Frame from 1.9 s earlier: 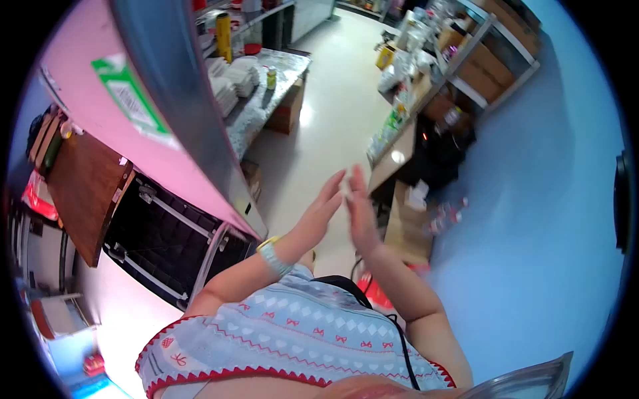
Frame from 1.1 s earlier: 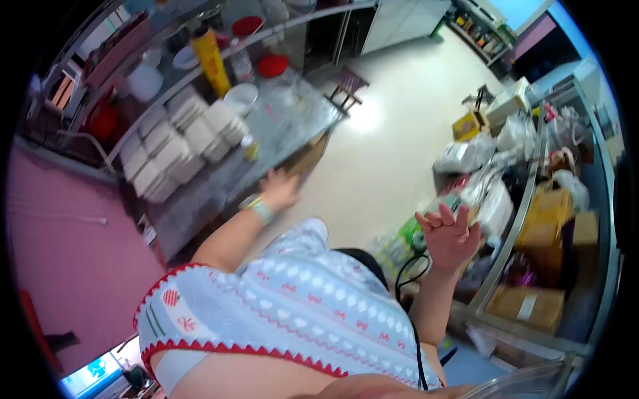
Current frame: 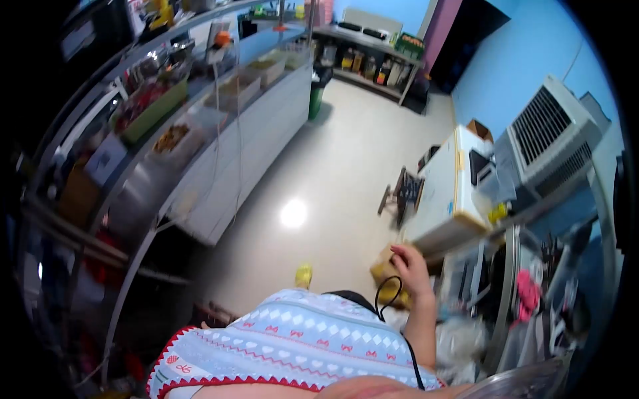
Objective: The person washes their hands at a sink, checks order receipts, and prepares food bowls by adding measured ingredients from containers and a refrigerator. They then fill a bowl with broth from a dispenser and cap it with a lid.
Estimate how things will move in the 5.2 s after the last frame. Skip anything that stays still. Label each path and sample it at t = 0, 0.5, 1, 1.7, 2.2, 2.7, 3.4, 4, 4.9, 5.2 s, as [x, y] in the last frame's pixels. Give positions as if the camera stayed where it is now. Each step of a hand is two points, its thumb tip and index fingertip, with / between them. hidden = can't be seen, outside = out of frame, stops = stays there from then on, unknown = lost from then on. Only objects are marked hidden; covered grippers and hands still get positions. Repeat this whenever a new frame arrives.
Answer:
left hand: [223, 326]/[218, 323] [372, 96]/[373, 93] [344, 62]/[339, 58] [345, 38]/[341, 39] [329, 3]/[329, 2] outside [266, 10]/[269, 12] [270, 10]/[273, 11] [274, 12]/[275, 12] [275, 13]/[276, 13]
right hand: [396, 258]/[395, 250] [432, 135]/[433, 132] [391, 48]/[390, 43] [370, 23]/[367, 23] [344, 14]/[342, 15] [302, 8]/[300, 8] [283, 12]/[283, 10] [277, 10]/[276, 11] [272, 13]/[274, 13] [276, 17]/[275, 18]

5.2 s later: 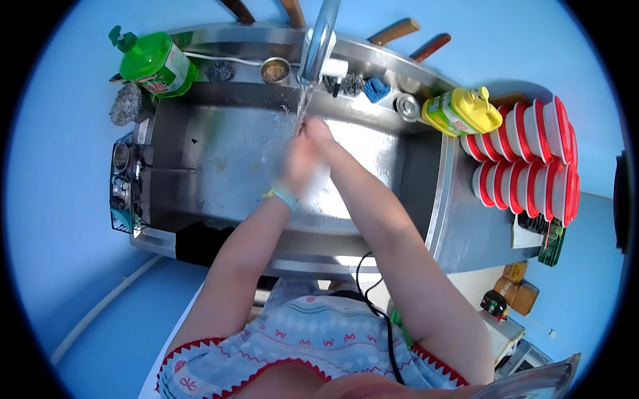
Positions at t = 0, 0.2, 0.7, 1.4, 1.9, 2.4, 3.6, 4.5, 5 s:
left hand: [308, 138]/[312, 132] [301, 157]/[304, 152] [277, 179]/[266, 160] [477, 281]/[483, 278] [464, 367]/[476, 365] [458, 387]/[461, 388] outside outside outside
right hand: [299, 120]/[295, 125] [336, 102]/[339, 101] [312, 141]/[311, 128] [498, 343]/[495, 347] [462, 380]/[461, 380] outside outside outside outside

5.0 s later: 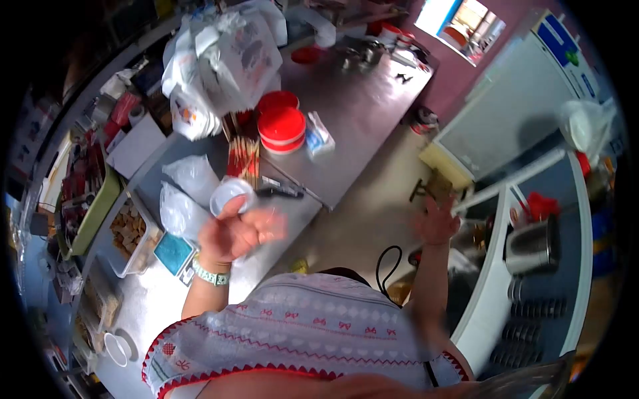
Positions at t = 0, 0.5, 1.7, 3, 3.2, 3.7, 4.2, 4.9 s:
short printed order receipt: hidden hidden [266, 21] [266, 21] [266, 21] [266, 21] [266, 21] [285, 8]
white paper tissue: hidden hidden [318, 129] [338, 126] [335, 131] [298, 149] [266, 167] hidden
left hand: [210, 223]/[250, 206] [324, 145]/[316, 145] [343, 119]/[328, 121] [339, 104]/[333, 94] [330, 120]/[324, 106] [328, 115]/[331, 110] [280, 143]/[263, 157] [335, 108]/[331, 101]
right hand: [443, 212]/[432, 184] [348, 68]/[346, 72] [324, 95]/[320, 96] [352, 99]/[345, 103] [351, 103]/[341, 102] [352, 115]/[337, 110] [301, 23]/[295, 20] [296, 9]/[290, 3]

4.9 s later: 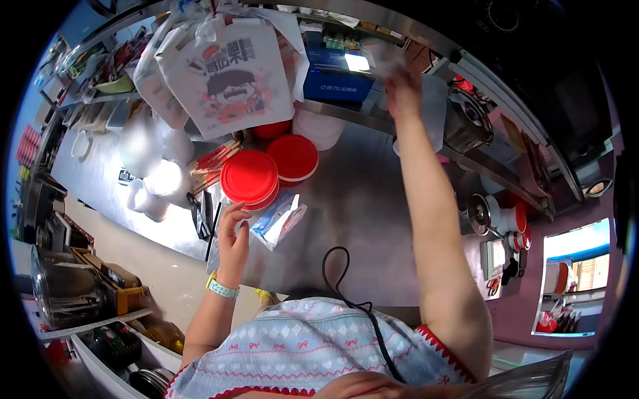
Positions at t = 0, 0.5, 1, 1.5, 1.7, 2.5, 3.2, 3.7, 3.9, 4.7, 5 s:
short printed order receipt: [382, 56] [262, 228] [128, 295] [91, 305] [85, 291] [61, 214] [55, 200] [56, 202] [54, 201] [53, 201] [56, 205]
long printed order receipt: hidden [255, 259] [140, 326] [102, 330] [87, 307] [59, 223] [52, 214] [52, 216] [50, 212] [49, 211] [51, 216]
left hand: [245, 229]/[248, 220] [247, 258]/[232, 234] [137, 334]/[126, 318] [98, 329]/[84, 316] [85, 309]/[75, 297] [53, 224]/[52, 220] [49, 202]/[51, 199] [50, 204]/[50, 200] [49, 203]/[50, 201] [49, 206]/[52, 206] [52, 207]/[53, 206]
right hand: [394, 69]/[404, 56] [267, 251]/[263, 206] [141, 312]/[126, 291] [96, 317]/[87, 303] [89, 302]/[80, 288] [61, 214]/[60, 211] [51, 198]/[53, 197] [53, 203]/[53, 199] [49, 201]/[51, 197] [47, 207]/[46, 205] [50, 210]/[49, 208]

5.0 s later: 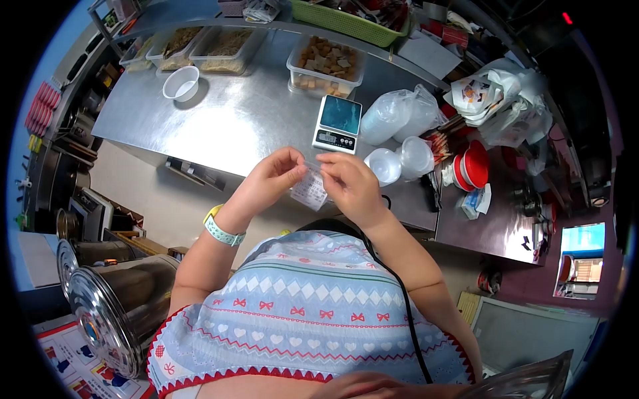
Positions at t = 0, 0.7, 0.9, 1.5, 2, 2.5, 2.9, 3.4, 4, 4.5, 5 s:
short printed order receipt: [315, 168] [317, 210] [320, 214] [329, 218] [325, 186] [334, 177] [324, 175] [331, 197] [364, 151] [468, 45] [475, 45]
long printed order receipt: [310, 190] [281, 209] [282, 211] [291, 213] [268, 186] [280, 206] [260, 199] [273, 217] [307, 205] [330, 197] [335, 209]
left hand: [305, 171]/[303, 169] [305, 194]/[303, 189] [310, 200]/[306, 196] [312, 200]/[308, 204] [285, 168]/[281, 163] [303, 178]/[301, 177] [284, 174]/[294, 173] [319, 204]/[313, 195] [346, 170]/[347, 170] [325, 164]/[326, 159] [323, 174]/[326, 171]
right hand: [323, 177]/[327, 173] [315, 197]/[319, 189] [320, 201]/[328, 192] [322, 206]/[329, 201] [348, 184]/[353, 181] [352, 179]/[355, 172] [374, 175]/[363, 169] [358, 203]/[339, 198] [383, 140]/[375, 124] [472, 33]/[461, 32] [481, 26]/[471, 27]

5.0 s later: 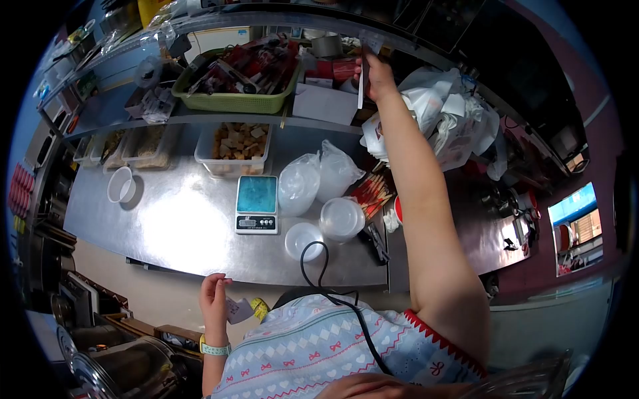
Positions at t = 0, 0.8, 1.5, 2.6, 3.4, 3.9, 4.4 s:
long printed order receipt: [239, 310] [280, 283] [278, 291] [268, 293] [273, 216] [322, 94] [325, 95]
left hand: [220, 282]/[223, 277] [273, 281]/[267, 256] [257, 310]/[255, 300] [199, 286]/[208, 285] [263, 262]/[257, 240] [232, 249]/[219, 232] [222, 280]/[212, 267]
right hand: [365, 46]/[356, 52] [290, 271]/[294, 266] [303, 285]/[296, 279] [330, 280]/[316, 286] [305, 204]/[290, 200] [327, 63]/[311, 71] [333, 47]/[317, 56]

